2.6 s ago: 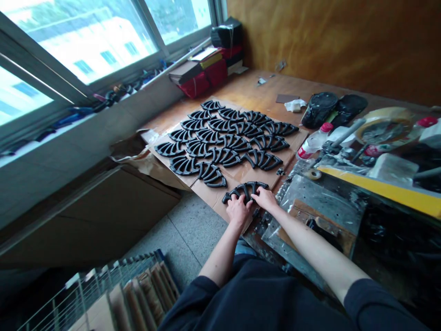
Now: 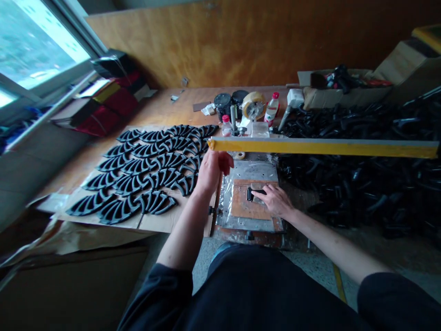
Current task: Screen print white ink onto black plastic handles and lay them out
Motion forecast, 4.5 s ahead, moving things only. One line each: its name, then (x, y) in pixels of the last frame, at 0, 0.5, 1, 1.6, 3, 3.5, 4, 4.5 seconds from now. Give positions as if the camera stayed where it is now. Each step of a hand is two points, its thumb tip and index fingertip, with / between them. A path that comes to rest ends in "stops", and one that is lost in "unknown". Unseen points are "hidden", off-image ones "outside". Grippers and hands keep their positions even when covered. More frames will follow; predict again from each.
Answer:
screen printing frame with yellow tape: (310, 146) (265, 194) (264, 194) (269, 195) (310, 144) (292, 160) (265, 193) (265, 192)
small ink squeegee: (260, 130) (260, 130) (260, 199) (256, 138) (256, 138) (256, 138) (251, 171) (253, 193)
black plastic handle: (206, 201) (199, 212) stops
black plastic handle: (254, 194) hidden hidden hidden hidden (189, 216) stops
black plastic handle: hidden hidden hidden hidden (304, 177) (251, 196) hidden hidden
left hand: (211, 145)/(228, 145) (233, 200)/(230, 190) (233, 201)/(231, 193) (229, 190)/(231, 184) unknown
right hand: (263, 198)/(252, 192) (272, 168)/(272, 151) (266, 201)/(259, 203) (269, 158)/(268, 144) (307, 180)/(305, 175) (265, 195)/(257, 192) (258, 174)/(258, 164) (265, 196)/(257, 197)

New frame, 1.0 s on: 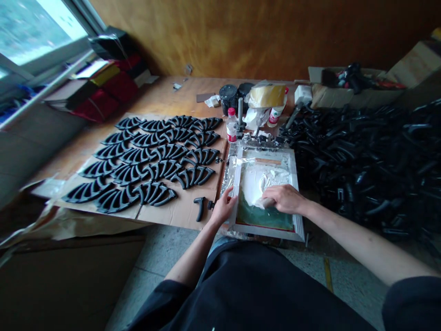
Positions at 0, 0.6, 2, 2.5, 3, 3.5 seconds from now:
screen printing frame with yellow tape: (266, 192) (271, 194) (317, 144) (297, 159) (266, 191) (266, 190)
small ink squeegee: (266, 198) (273, 133) (273, 133) (273, 133) (261, 168) (261, 192)
black plastic handle: hidden hidden (312, 178) (257, 194) hidden hidden
left hand: (235, 197)/(233, 189) (233, 186)/(235, 180) unknown
right hand: (269, 199)/(261, 201) (275, 156)/(275, 141) (310, 181)/(308, 175) (268, 193)/(260, 189) (263, 172)/(263, 161) (268, 194)/(260, 194)

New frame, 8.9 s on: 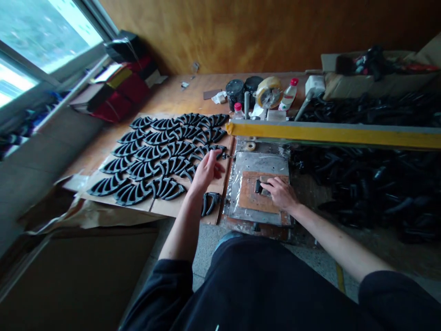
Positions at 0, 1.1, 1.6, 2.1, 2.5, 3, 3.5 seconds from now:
screen printing frame with yellow tape: (324, 133) (274, 187) (275, 188) (320, 138) (272, 134) stops
small ink squeegee: (276, 116) (271, 190) (267, 162) (276, 119) stops
black plastic handle: (262, 187) hidden hidden (265, 186) (223, 197) (181, 212) (179, 204)
left hand: (212, 155)/(221, 157) (243, 194)/(240, 186) (242, 190)/(238, 181) (231, 137)/(241, 134) (231, 196)/(239, 200) (188, 208)/(191, 219) (180, 207)/(186, 218)
right hand: (269, 189)/(260, 186) (275, 194)/(269, 196) (268, 169)/(263, 156) (277, 183)/(281, 184) (237, 202)/(236, 202) (202, 221)/(204, 212) (206, 189)/(210, 184)

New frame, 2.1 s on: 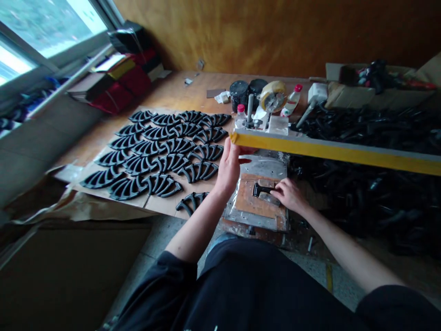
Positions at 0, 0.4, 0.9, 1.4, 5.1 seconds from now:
screen printing frame with yellow tape: (320, 147) (274, 139) (274, 139) (274, 139) hidden
black plastic handle: (263, 189) (220, 199) (176, 210) (174, 203) hidden
left hand: (233, 140)/(243, 137) (228, 198)/(236, 203) (183, 207)/(186, 219) (175, 206)/(181, 217) unknown
right hand: (275, 188)/(279, 189) (233, 205)/(233, 205) (197, 222)/(200, 212) (203, 189)/(208, 184) outside

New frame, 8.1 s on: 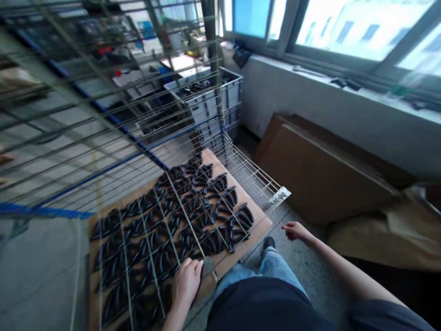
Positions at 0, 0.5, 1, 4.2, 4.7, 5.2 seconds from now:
flat cardboard sheet: (320, 179) (339, 164) (349, 161) hidden hidden hidden
hinged wire rack shelf: (172, 225) (228, 162) hidden hidden hidden hidden
left hand: (201, 261)/(201, 270) (262, 202)/(262, 205) unknown
right hand: (280, 228)/(282, 232) (345, 171)/(349, 166) (348, 174)/(346, 168) unknown

